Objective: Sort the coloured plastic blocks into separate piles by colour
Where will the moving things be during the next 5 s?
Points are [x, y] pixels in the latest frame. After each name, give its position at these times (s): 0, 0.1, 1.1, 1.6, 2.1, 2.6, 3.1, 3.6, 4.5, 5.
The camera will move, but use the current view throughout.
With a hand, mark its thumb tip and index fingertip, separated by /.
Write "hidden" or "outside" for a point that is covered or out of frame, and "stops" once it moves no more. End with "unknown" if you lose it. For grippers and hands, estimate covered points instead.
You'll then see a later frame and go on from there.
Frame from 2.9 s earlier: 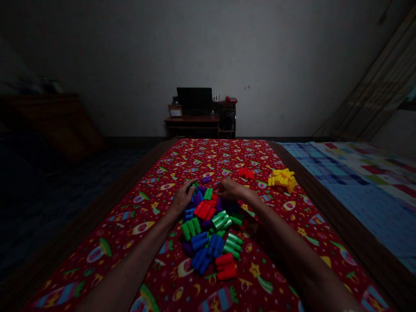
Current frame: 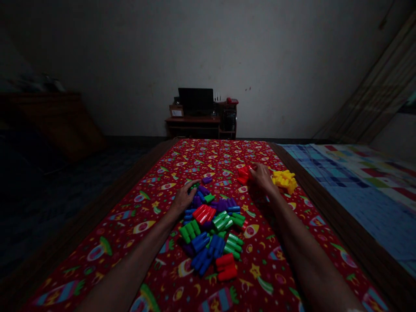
red plastic block: [202, 213] [202, 213] [216, 178] [250, 175] hidden hidden hidden hidden hidden hidden
red plastic block: [210, 214] [210, 214] [210, 214] [210, 214] [204, 216] [204, 217] [199, 216] [253, 178] hidden hidden
right hand: [250, 168]/[249, 166] [252, 169]/[251, 168] [218, 184]/[216, 182] [247, 174]/[249, 171] [207, 208]/[203, 204] [208, 209]/[208, 208] [203, 222]/[199, 212] [258, 167]/[254, 166] [245, 230]/[239, 219] [255, 176]/[252, 171]

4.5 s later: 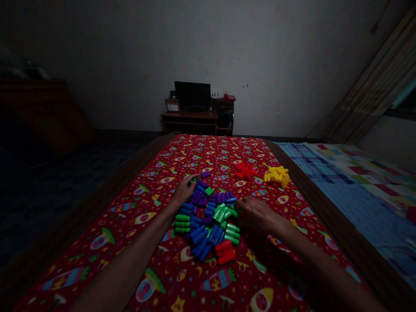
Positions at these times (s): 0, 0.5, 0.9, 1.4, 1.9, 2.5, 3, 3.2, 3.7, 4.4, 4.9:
red plastic block: [225, 252] [225, 252] [225, 252] [222, 244] [247, 171] hidden hidden hidden hidden hidden hidden
purple plastic block: hidden hidden hidden hidden hidden hidden hidden hidden [258, 210] [295, 211] [295, 211]
purple plastic block: hidden hidden hidden hidden hidden hidden hidden hidden hidden [232, 213] [290, 205]
left hand: [195, 182]/[201, 177] [195, 182]/[201, 176] [195, 182]/[200, 176] [195, 182]/[200, 176] [195, 182]/[201, 176] [191, 172]/[196, 166] [230, 203]/[235, 201] [212, 204]/[217, 193] [231, 245]/[236, 228] [220, 233]/[222, 221] [221, 232]/[223, 223]
right hand: [242, 220]/[237, 211] [251, 171]/[249, 167] [237, 180]/[236, 185] [228, 248]/[221, 240] [247, 165]/[245, 165] [231, 201]/[229, 188] [237, 193]/[230, 189] [232, 210]/[226, 197] [255, 200]/[249, 199] [232, 213]/[225, 209] [292, 196]/[287, 192]

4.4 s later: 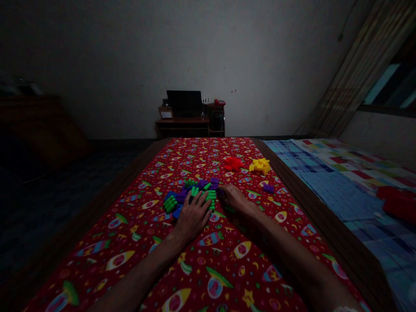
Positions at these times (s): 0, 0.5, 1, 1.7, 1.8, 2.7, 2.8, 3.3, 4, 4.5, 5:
purple plastic block: [219, 192] [267, 186] [271, 184] hidden hidden hidden hidden hidden hidden hidden hidden
purple plastic block: [214, 182] [214, 182] [213, 183] [263, 184] hidden hidden hidden hidden hidden hidden hidden
purple plastic block: hidden [217, 187] [217, 187] [217, 187] [217, 187] [264, 182] [268, 176] [271, 175] hidden hidden hidden
purple plastic block: [202, 184] [202, 184] [202, 184] [202, 184] [202, 184] [202, 184] [202, 184] [202, 184] [202, 184] [213, 181] [266, 180]
right hand: [221, 196]/[216, 195] [270, 180]/[267, 178] [213, 190]/[207, 181] [264, 182]/[260, 177] [258, 179]/[253, 175] [266, 179]/[263, 178] [269, 174]/[266, 174] [270, 177]/[271, 175] [213, 183]/[210, 179] [216, 183]/[213, 176] [269, 182]/[265, 176]

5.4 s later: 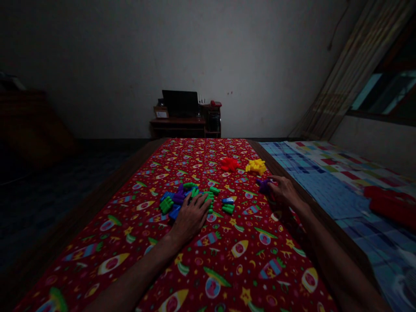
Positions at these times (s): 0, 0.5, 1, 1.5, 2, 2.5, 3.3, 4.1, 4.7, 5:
purple plastic block: [181, 190] [180, 191] [181, 190] [218, 184] [258, 185] hidden hidden hidden hidden hidden
purple plastic block: hidden hidden hidden hidden [182, 186] [210, 192] hidden hidden hidden hidden
purple plastic block: hidden hidden hidden hidden hidden hidden hidden hidden [205, 194] [230, 180]
left hand: [208, 210]/[213, 201] [181, 188]/[186, 183] [182, 194]/[181, 189] [190, 192]/[193, 188] [182, 189]/[186, 183] [205, 192]/[205, 186] [187, 194]/[190, 188] [190, 203]/[193, 198] [205, 190]/[204, 186] [205, 193]/[206, 189]
right hand: [269, 183]/[267, 178] [241, 189]/[234, 189] [198, 206]/[192, 202] [221, 188]/[218, 186] [260, 180]/[261, 181] [215, 196]/[211, 195] [249, 175]/[249, 179] [253, 178]/[255, 181] [236, 179]/[233, 182] [232, 186]/[231, 186]

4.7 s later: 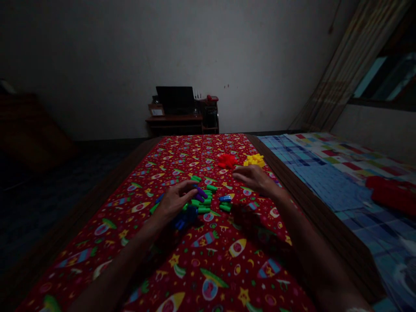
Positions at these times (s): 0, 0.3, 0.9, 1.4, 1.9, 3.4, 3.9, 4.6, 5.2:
purple plastic block: [200, 194] [226, 178] [257, 180] hidden hidden hidden hidden hidden hidden
green plastic block: hidden hidden hidden hidden hidden [211, 190] [209, 188] [214, 185] [223, 182]
blue plastic block: [225, 199] [225, 199] [225, 199] hidden hidden [209, 202] [206, 203] stops
left hand: [200, 190]/[200, 185] [201, 193]/[202, 188] [186, 195]/[189, 191] [189, 200]/[193, 188] [202, 196]/[204, 194] [195, 207]/[197, 201] [170, 200]/[174, 196] [164, 202]/[171, 198] [164, 202]/[171, 192]
right hand: [232, 176]/[229, 180] [229, 184]/[228, 184] [253, 169]/[251, 173] [215, 205]/[216, 209] [207, 200]/[197, 193] [214, 210]/[205, 199] [210, 194]/[209, 196] [213, 188]/[210, 186] [198, 203]/[194, 190]

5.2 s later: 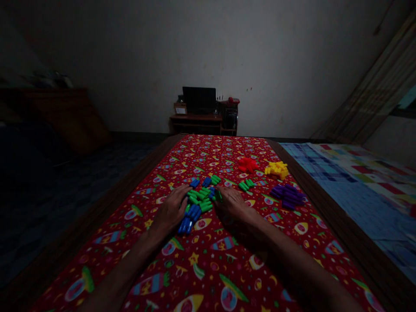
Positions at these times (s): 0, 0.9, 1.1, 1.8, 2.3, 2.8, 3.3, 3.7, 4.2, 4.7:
green plastic block: [205, 192] [205, 192] [214, 188] [240, 179] hidden hidden hidden hidden hidden hidden
green plastic block: [215, 179] [215, 179] [215, 179] [215, 179] [218, 182] [221, 180] [252, 184] hidden hidden hidden
green plastic block: hidden hidden hidden [201, 197] [201, 197] [201, 197] [201, 197] [201, 197] [248, 182] hidden
left hand: [187, 198]/[194, 189] [202, 208]/[205, 201] [193, 202]/[196, 194] [193, 203]/[199, 197] [192, 204]/[199, 199] [192, 204]/[201, 199] [192, 204]/[200, 199] [192, 205]/[199, 201] [192, 205]/[197, 202] [198, 204]/[200, 203]
right hand: [217, 203]/[214, 190] [227, 186]/[223, 180] unknown

